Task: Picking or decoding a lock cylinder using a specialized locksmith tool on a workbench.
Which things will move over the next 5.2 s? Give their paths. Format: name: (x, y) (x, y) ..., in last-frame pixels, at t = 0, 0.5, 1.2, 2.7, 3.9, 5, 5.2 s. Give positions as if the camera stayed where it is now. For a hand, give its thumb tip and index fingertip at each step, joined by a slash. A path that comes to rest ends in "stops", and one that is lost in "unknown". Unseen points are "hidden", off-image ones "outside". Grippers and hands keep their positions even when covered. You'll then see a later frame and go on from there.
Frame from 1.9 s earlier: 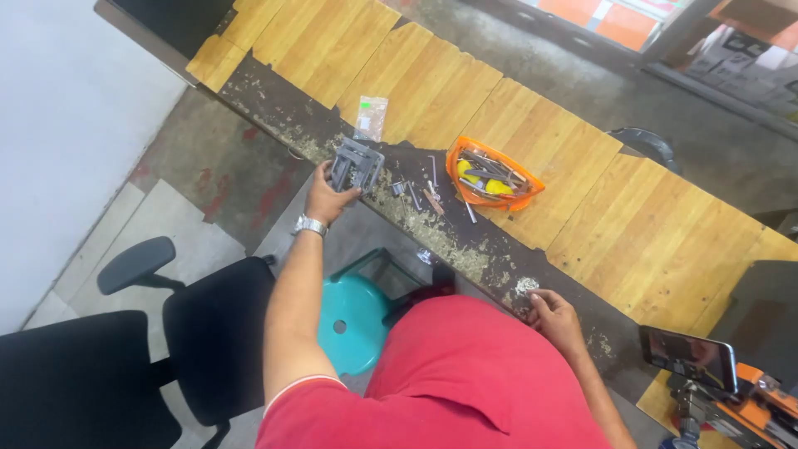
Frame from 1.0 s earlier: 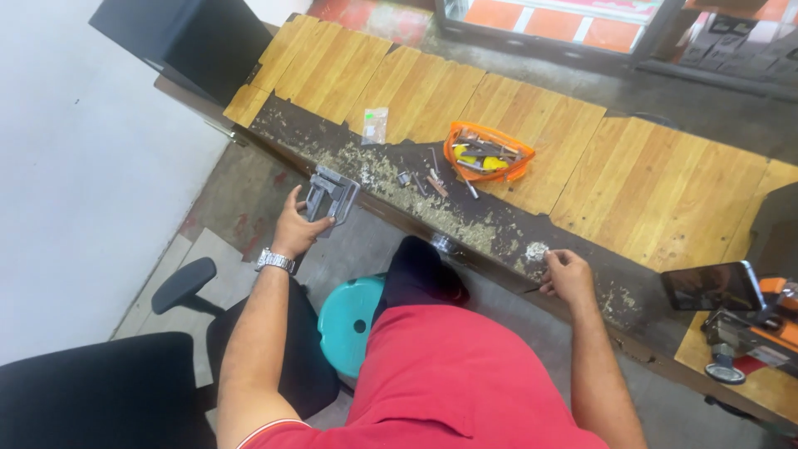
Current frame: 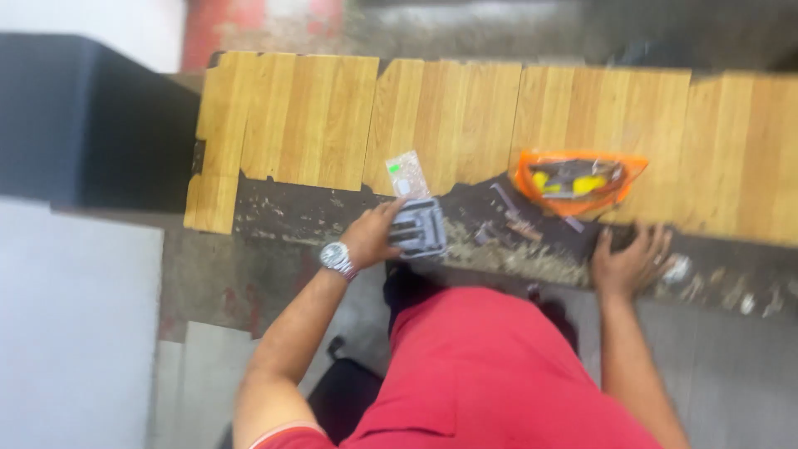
gray metal vise with black handle and yellow knob: (418, 229) (405, 203) (411, 193) (413, 216) stops
round silver lock cylinder: hidden hidden hidden hidden (432, 243) (432, 276) (432, 267)
left hand: (399, 252)/(411, 196) (384, 229)/(391, 179) (409, 235)/(425, 197) (437, 240)/(429, 232) (430, 252)/(441, 236) (430, 278)/(443, 272) (429, 271)/(443, 263)
right hand: (607, 233)/(639, 222) (583, 223)/(607, 214) (577, 226)/(606, 216) (573, 234)/(597, 224) (573, 238)/(591, 226) stops

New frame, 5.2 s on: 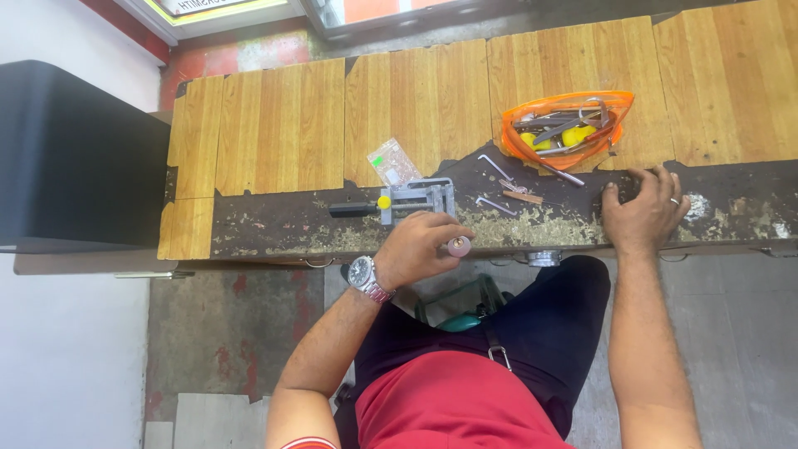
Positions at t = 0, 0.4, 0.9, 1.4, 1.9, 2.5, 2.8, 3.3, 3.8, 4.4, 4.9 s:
round silver lock cylinder: (459, 246) (457, 245) (453, 247) (432, 204) (445, 201) (433, 197) (384, 190) (393, 238) (463, 218) (461, 206) (462, 205)
left hand: (457, 253)/(471, 236) (458, 246)/(469, 234) (477, 251)/(440, 245) (451, 198)/(429, 218) (471, 204)/(435, 214) (461, 193)/(428, 205) (404, 180)/(387, 200) (421, 232)/(399, 241) (417, 215)/(398, 206) (361, 215)/(362, 199) (364, 220)/(362, 195)
right hand: (612, 187)/(629, 174) (613, 185)/(628, 174) (613, 185)/(629, 173) (615, 186)/(628, 174) (614, 185)/(629, 173) (615, 185)/(627, 173) (621, 203)/(622, 192) (426, 270)/(415, 212) (448, 232)/(446, 215) (441, 213)/(456, 202) (441, 213)/(455, 203)

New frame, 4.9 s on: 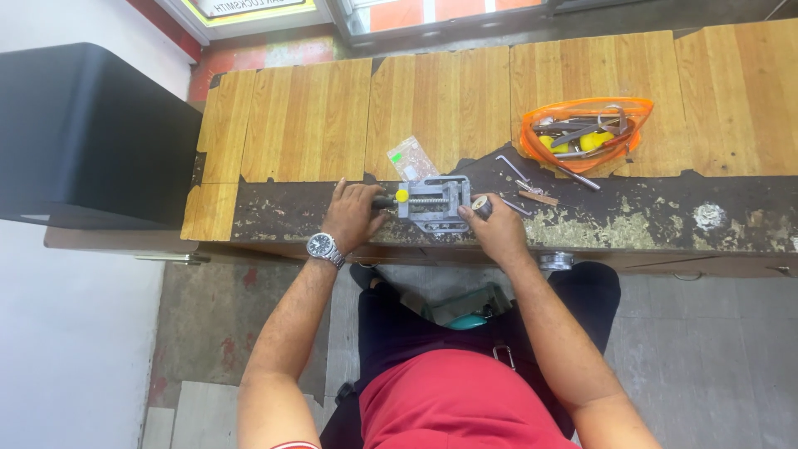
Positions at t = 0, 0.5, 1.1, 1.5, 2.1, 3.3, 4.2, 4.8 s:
round silver lock cylinder: (481, 205) (463, 199) (462, 198) (462, 201) (460, 198) (466, 205) (460, 206) (461, 200)
right hand: (461, 211)/(474, 203) (452, 226)/(454, 182) (451, 226)/(453, 181) (449, 227)/(452, 183) (446, 227)/(448, 182) (457, 228)/(459, 185) (452, 230)/(452, 185) (451, 228)/(451, 183)

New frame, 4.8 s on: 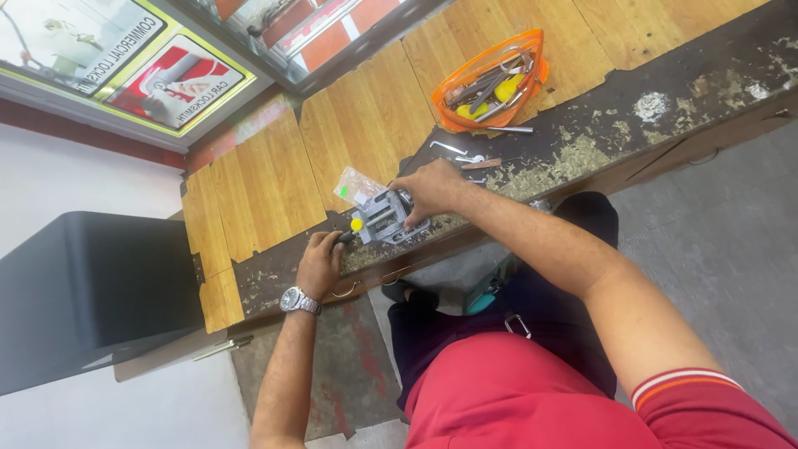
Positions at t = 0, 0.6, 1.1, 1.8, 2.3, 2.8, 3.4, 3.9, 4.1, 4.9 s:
left hand: (341, 244)/(340, 233) (342, 251)/(339, 233) (349, 247)/(341, 234) (351, 244)/(347, 235) (345, 244)/(342, 238) (350, 248)/(341, 230) (353, 255)/(341, 239) (346, 249)/(339, 238) (351, 251)/(340, 238) (404, 232)/(389, 203)
right hand: (406, 231)/(391, 190) (408, 231)/(396, 191) (405, 232)/(393, 191) (403, 237)/(391, 195) (405, 233)/(392, 194) (404, 233)/(390, 194) (403, 233)/(388, 195) (403, 234)/(388, 195) (402, 235)/(388, 195) (400, 215)/(392, 207)

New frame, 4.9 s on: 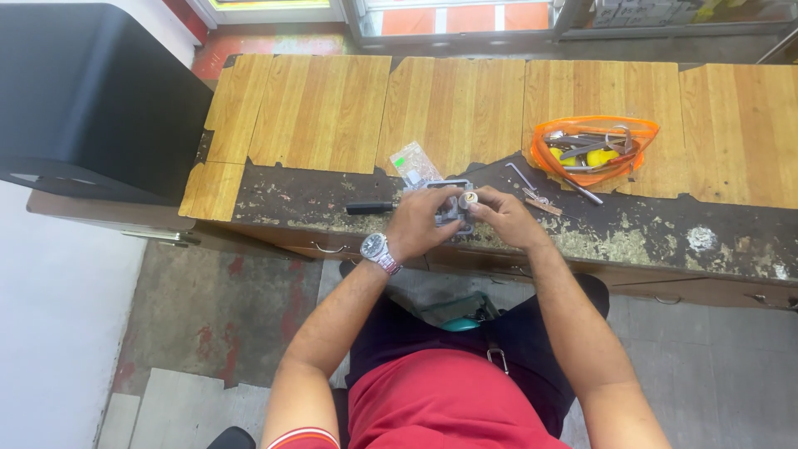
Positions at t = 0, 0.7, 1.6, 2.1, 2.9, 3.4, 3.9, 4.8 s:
gray metal vise with black handle and yellow knob: (440, 208) (442, 210) (453, 238) (467, 244) stops
round silver lock cylinder: (469, 200) (463, 195) (474, 233) (491, 246) (490, 247) (488, 246) (487, 258) (492, 241)
left hand: (460, 223)/(464, 190) (452, 224)/(450, 181) (459, 256)/(467, 213) (469, 264)/(479, 220) (464, 266)/(473, 222) (466, 266)/(469, 227) (462, 268)/(470, 226) (466, 260)/(475, 216)
right hand: (465, 206)/(457, 196) (459, 204)/(459, 187) (475, 246)/(476, 224) (489, 260)/(489, 240) (491, 259)/(486, 238) (487, 257)/(484, 237) (486, 269)/(486, 246) (493, 251)/(493, 232)

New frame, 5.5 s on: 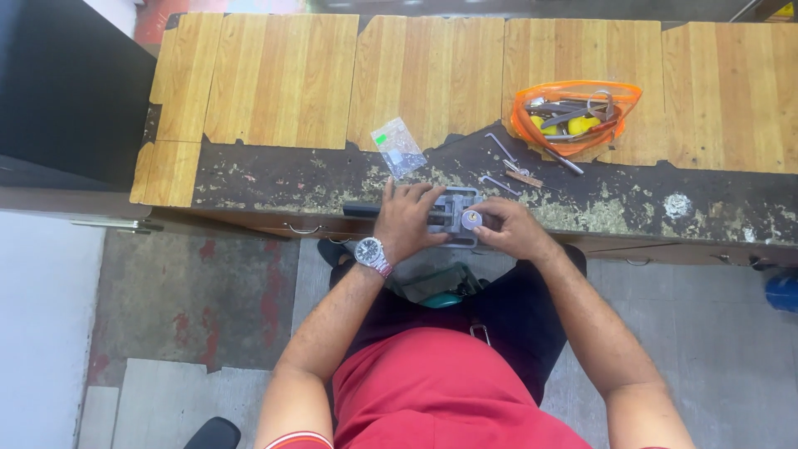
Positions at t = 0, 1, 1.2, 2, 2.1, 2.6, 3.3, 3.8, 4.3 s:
left hand: (445, 236)/(444, 186) (464, 233)/(469, 208) (471, 238)/(473, 214) (444, 228)/(440, 192) (421, 213)/(417, 184) (413, 212)/(409, 196) stops

